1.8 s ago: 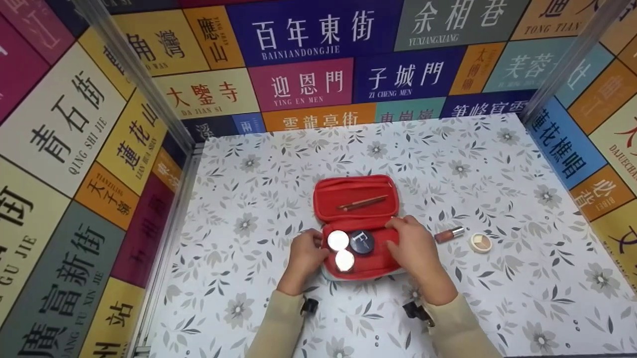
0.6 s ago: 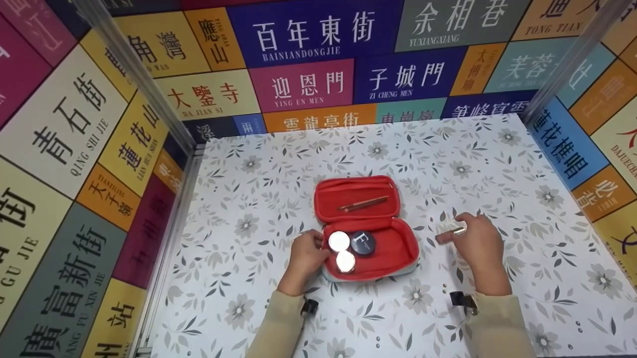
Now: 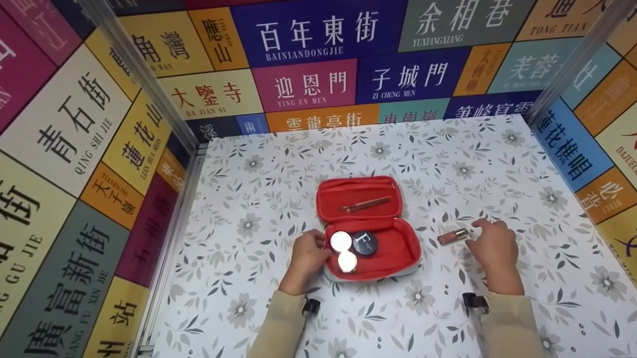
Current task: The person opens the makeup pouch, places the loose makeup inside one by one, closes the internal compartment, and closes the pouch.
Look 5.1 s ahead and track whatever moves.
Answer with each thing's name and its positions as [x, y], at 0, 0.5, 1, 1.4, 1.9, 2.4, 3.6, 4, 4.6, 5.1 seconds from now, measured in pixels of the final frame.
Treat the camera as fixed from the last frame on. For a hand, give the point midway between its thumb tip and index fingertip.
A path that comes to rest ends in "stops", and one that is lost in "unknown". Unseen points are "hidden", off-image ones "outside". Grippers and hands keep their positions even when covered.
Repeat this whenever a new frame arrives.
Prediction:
round beige concealer palette: hidden [478, 239] [479, 240] [482, 236] [465, 230] [428, 229] [386, 236] stops
right hand: [475, 228] [478, 234] [480, 237] [482, 233] [461, 225] [430, 223] [391, 231] [389, 233] [391, 234] [396, 232]

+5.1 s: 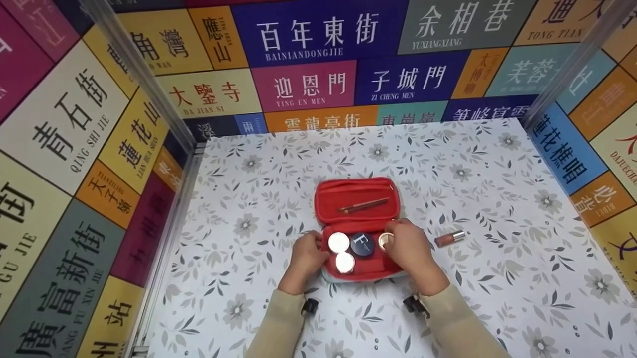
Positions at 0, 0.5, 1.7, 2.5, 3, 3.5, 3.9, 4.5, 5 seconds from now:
lip gloss tube with silver cap: [450, 238] [450, 238] [444, 239] [442, 239] [440, 234] [425, 226] [393, 236] hidden hidden
right hand: [394, 233] [413, 224] [444, 229] [445, 237] [444, 232] [430, 223] [399, 230] [381, 248] [383, 260]

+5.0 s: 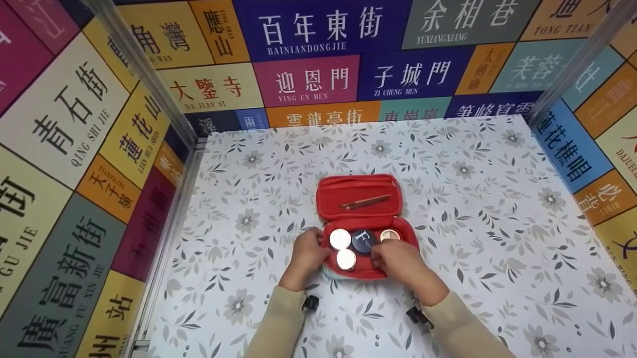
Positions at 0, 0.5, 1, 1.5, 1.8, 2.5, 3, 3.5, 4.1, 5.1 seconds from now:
left hand: [334, 240] [334, 240] [334, 239] [334, 237] [332, 230] [347, 185] [366, 186] [382, 186] [401, 179] [401, 183]
right hand: [384, 257] [382, 257] [383, 253] [411, 196] [411, 185] [406, 180] stops

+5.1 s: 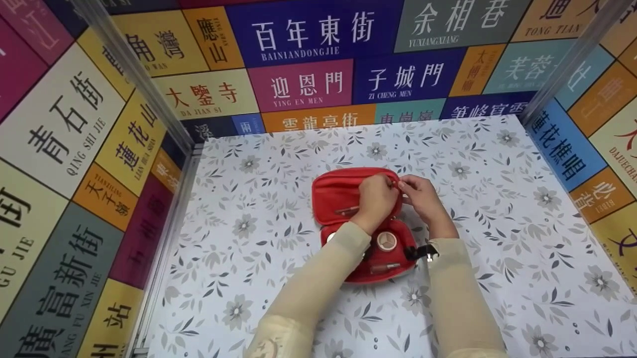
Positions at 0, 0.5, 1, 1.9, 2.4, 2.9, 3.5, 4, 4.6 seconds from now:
left hand: [397, 185] [398, 186] [398, 184] [388, 186] [384, 187] [380, 187] [375, 189] [369, 190] [363, 191]

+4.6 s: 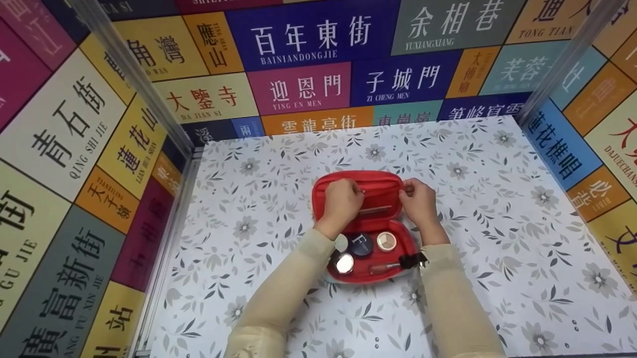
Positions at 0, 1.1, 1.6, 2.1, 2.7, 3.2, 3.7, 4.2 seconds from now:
left hand: [362, 191] [353, 190] [346, 190] [340, 190] [332, 191] [326, 191] stops

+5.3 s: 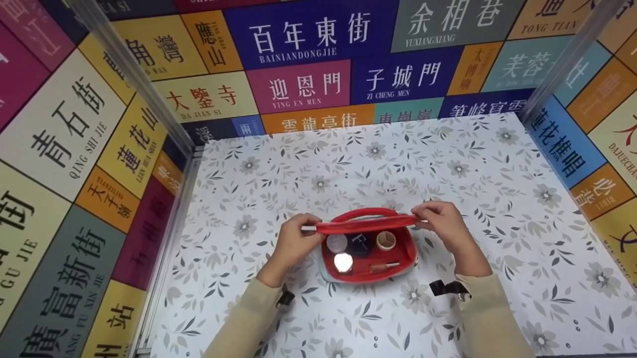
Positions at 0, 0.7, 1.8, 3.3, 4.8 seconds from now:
left hand: [329, 223] [328, 242] [375, 211] [374, 213] [370, 208]
right hand: [419, 206] [418, 229] [399, 209] [404, 216] [417, 218]

